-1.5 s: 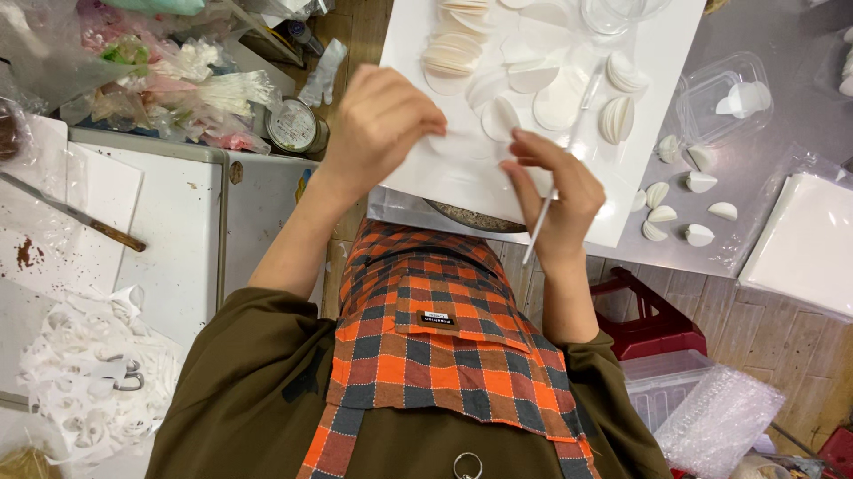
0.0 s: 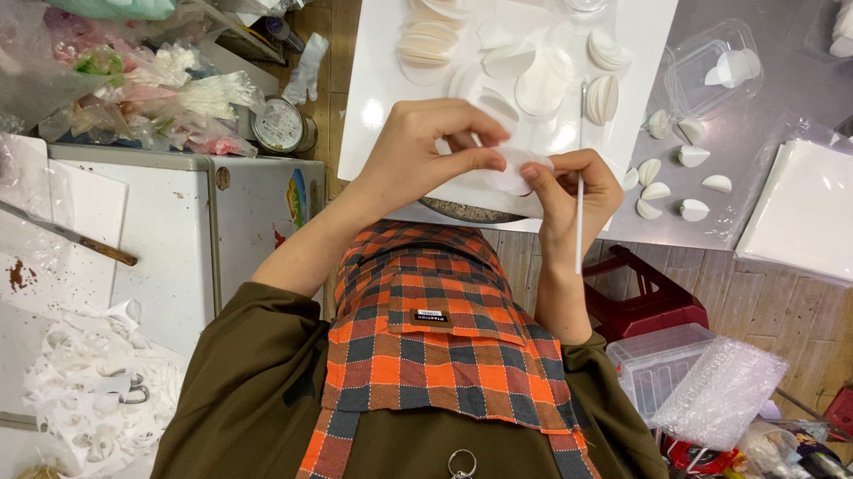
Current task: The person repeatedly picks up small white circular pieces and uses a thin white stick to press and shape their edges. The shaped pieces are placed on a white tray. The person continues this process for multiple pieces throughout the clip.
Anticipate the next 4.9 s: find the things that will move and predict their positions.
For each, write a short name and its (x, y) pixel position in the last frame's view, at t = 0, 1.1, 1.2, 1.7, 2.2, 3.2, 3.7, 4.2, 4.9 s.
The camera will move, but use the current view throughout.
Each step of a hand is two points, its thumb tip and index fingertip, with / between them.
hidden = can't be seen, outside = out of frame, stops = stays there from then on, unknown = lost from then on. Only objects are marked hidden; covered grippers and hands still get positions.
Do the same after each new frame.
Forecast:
thin white brush stick: (580, 186) (567, 164) (563, 170) (566, 170) (528, 157) (580, 225) (737, 156) (709, 182) (669, 219)
white circular paper piece: (516, 170) (502, 156) (502, 155) (507, 159) (519, 198) (513, 200) (467, 160) (437, 145) (486, 170)
left hand: (500, 159)/(501, 132) (497, 154)/(518, 107) (501, 150)/(522, 101) (493, 148)/(517, 111) (485, 193)/(506, 173) (489, 237)/(499, 183) (445, 182)/(457, 147) (406, 149)/(440, 130) (446, 152)/(488, 149)
right hand: (527, 162)/(542, 169) (517, 179)/(528, 160) (517, 181)/(525, 161) (527, 170)/(524, 161) (581, 169)/(538, 176) (482, 223)/(510, 220) (714, 114)/(713, 37) outside (586, 193)/(566, 179)

